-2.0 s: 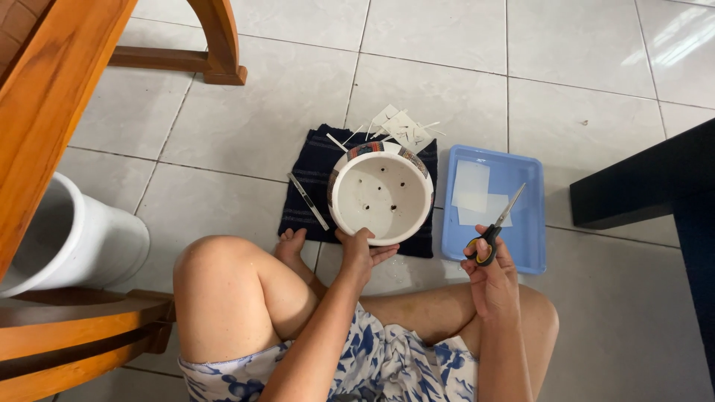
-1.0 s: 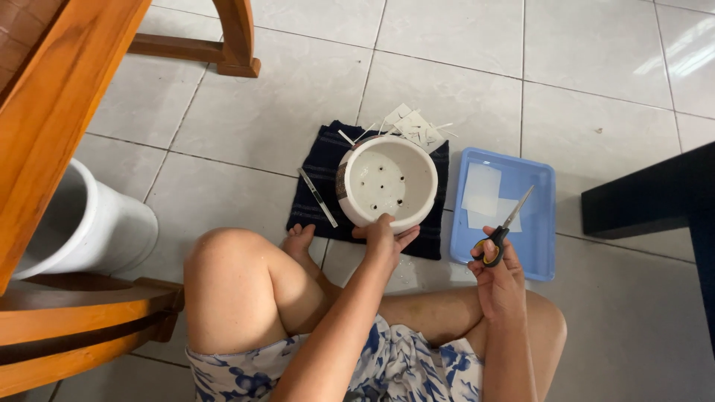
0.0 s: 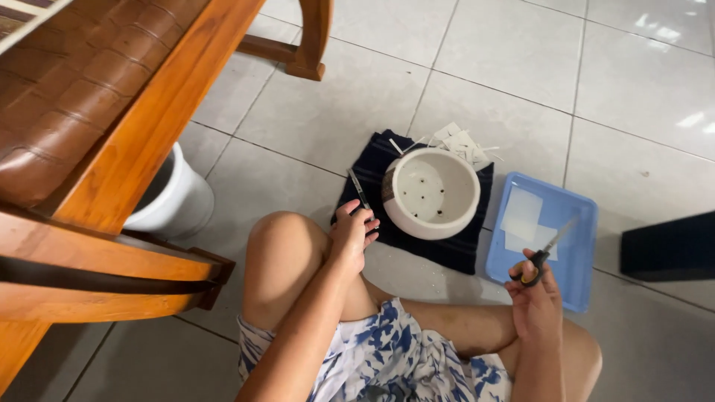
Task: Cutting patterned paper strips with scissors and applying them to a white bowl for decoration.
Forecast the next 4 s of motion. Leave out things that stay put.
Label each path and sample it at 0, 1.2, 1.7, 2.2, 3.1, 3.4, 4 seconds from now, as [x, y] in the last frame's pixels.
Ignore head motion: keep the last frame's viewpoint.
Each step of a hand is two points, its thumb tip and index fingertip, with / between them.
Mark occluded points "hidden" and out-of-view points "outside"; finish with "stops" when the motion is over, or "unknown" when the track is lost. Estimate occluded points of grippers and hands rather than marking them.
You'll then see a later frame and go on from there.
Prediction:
left hand: [365, 212]/[359, 202] [416, 243]/[399, 216] [419, 251]/[409, 224] [417, 251]/[406, 224] [416, 258]/[406, 223] stops

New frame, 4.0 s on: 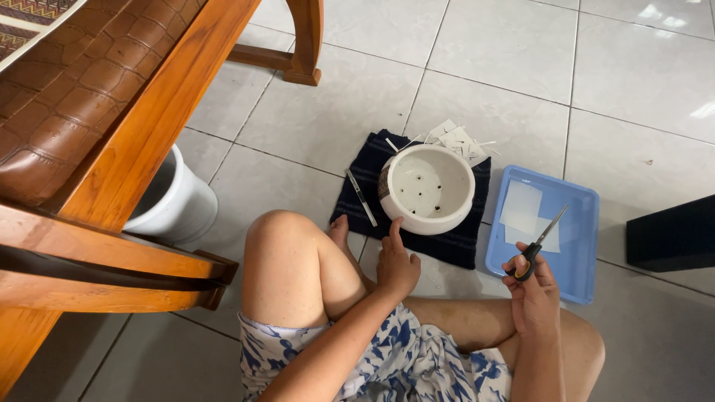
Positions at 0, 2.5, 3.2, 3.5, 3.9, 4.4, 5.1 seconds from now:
black and yellow scissors: [535, 247] [538, 249] [527, 255] [522, 291] [549, 274] [442, 283] [418, 279]
large patterned paper sheet: hidden hidden [294, 56] [431, 259] [437, 270] [363, 139] [396, 201]
left hand: [411, 256]/[401, 219] outside [263, 143]/[273, 120] [356, 292]/[386, 278] [369, 295]/[392, 304] [373, 194]/[387, 195] [397, 230]/[396, 247]
right hand: [520, 259]/[518, 245] [522, 262]/[519, 250] [516, 266]/[510, 256] [504, 282]/[494, 252] [509, 266]/[510, 236] [416, 296]/[421, 291] [399, 288]/[399, 293]

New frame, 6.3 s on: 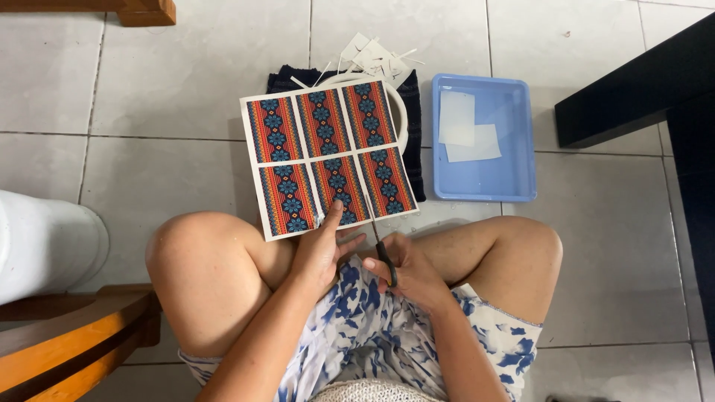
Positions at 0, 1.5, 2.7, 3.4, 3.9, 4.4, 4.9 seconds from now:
black and yellow scissors: [379, 242] [387, 236] [394, 230] [395, 225] [394, 223] [414, 224] [388, 217]
large patterned paper sheet: [328, 157] [354, 161] [375, 167] [383, 169] [389, 168] [375, 119] [360, 104]
left hand: [340, 200]/[341, 213] [364, 208]/[360, 216] [377, 218]/[372, 232] [377, 222]/[376, 233] [377, 214]/[363, 220] [314, 110]/[301, 101] [307, 151]/[270, 165]
right hand: [364, 261]/[376, 259] [377, 250]/[390, 237] [382, 236]/[395, 231] [383, 226]/[393, 226] [380, 228]/[391, 227] [405, 234]/[402, 227] [377, 226]/[381, 231]

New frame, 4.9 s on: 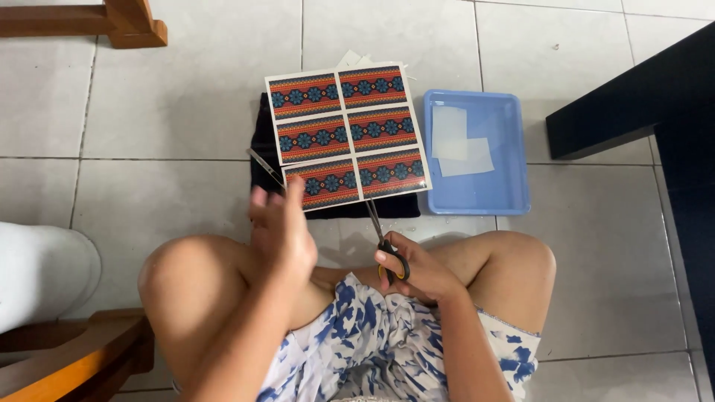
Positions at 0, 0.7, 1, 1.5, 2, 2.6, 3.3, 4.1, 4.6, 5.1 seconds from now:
black and yellow scissors: [383, 242] [373, 253] [374, 251] [376, 251] [375, 250] [377, 246] [378, 242] [389, 263] [389, 263] [402, 242]
small patterned paper strip: hidden hidden hidden hidden hidden hidden hidden [301, 180] [157, 144] outside
left hand: [300, 178]/[263, 191] [344, 217]/[343, 217] [344, 217]/[346, 218] [346, 218]/[351, 219] [349, 227]/[354, 228] [354, 232]/[363, 238] [357, 231]/[367, 242] [314, 191]/[319, 191] unknown
right hand: [372, 254]/[376, 257] [359, 265]/[369, 266] [358, 262]/[368, 264] [360, 268]/[373, 266] [360, 266]/[371, 267] [362, 256]/[371, 267] [361, 253]/[373, 266] [379, 276]/[382, 278] [376, 278]/[391, 281] [381, 260]/[384, 253]

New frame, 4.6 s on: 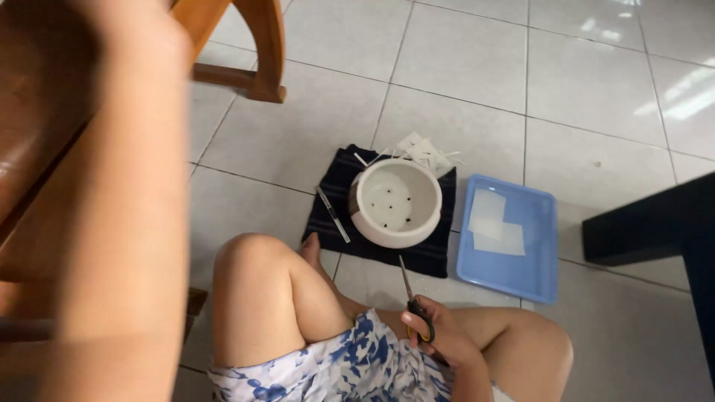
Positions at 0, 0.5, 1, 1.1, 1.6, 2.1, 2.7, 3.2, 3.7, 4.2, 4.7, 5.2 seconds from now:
white ceramic bowl: [395, 202] [395, 202] [395, 202] [395, 202] [395, 202] [396, 203] [401, 222] [401, 214] [399, 200] stops
black and yellow scissors: [412, 303] [427, 288] [423, 257] [413, 251] [391, 225] [426, 225] [424, 251] [424, 239] [429, 220] [428, 221] [426, 221] [455, 253]
small patterned paper strip: [276, 161] [130, 60] [370, 250] [369, 255] [373, 239] [374, 236] [382, 259] [383, 251] [380, 229] [379, 230] [378, 236] [385, 261]
right hand: [399, 312]/[411, 320] [406, 298]/[410, 294] [394, 265]/[410, 252] [391, 258]/[405, 247] [384, 240]/[393, 226] [409, 224]/[432, 235] [410, 255]/[427, 254] [411, 238]/[425, 249] [412, 215]/[428, 233] [411, 214]/[427, 233] [410, 216]/[426, 234] [440, 252]/[439, 262]

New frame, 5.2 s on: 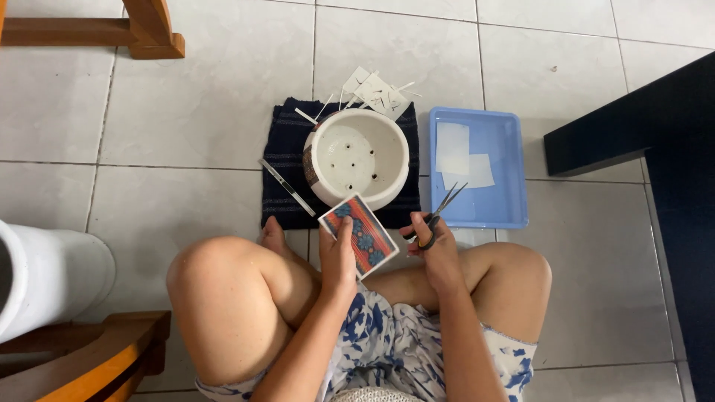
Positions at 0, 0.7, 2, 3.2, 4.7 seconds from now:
black and yellow scissors: [435, 218] [432, 236] [259, 187] [253, 175] [253, 175]
small patterned paper strip: [359, 236] [384, 234] [218, 77] [244, 78] [276, 79]
white backing paper pieces: [460, 159] [460, 159] [460, 159] [458, 160] [376, 104]
left hand: [353, 214]/[344, 209] [360, 224]/[366, 219] [189, 100]/[194, 101] [215, 98]/[214, 98] [245, 83]/[247, 88]
right hand: [415, 212]/[414, 217] [402, 245]/[409, 228] [274, 200]/[286, 207] [455, 157]/[508, 169] [405, 100]/[421, 91]

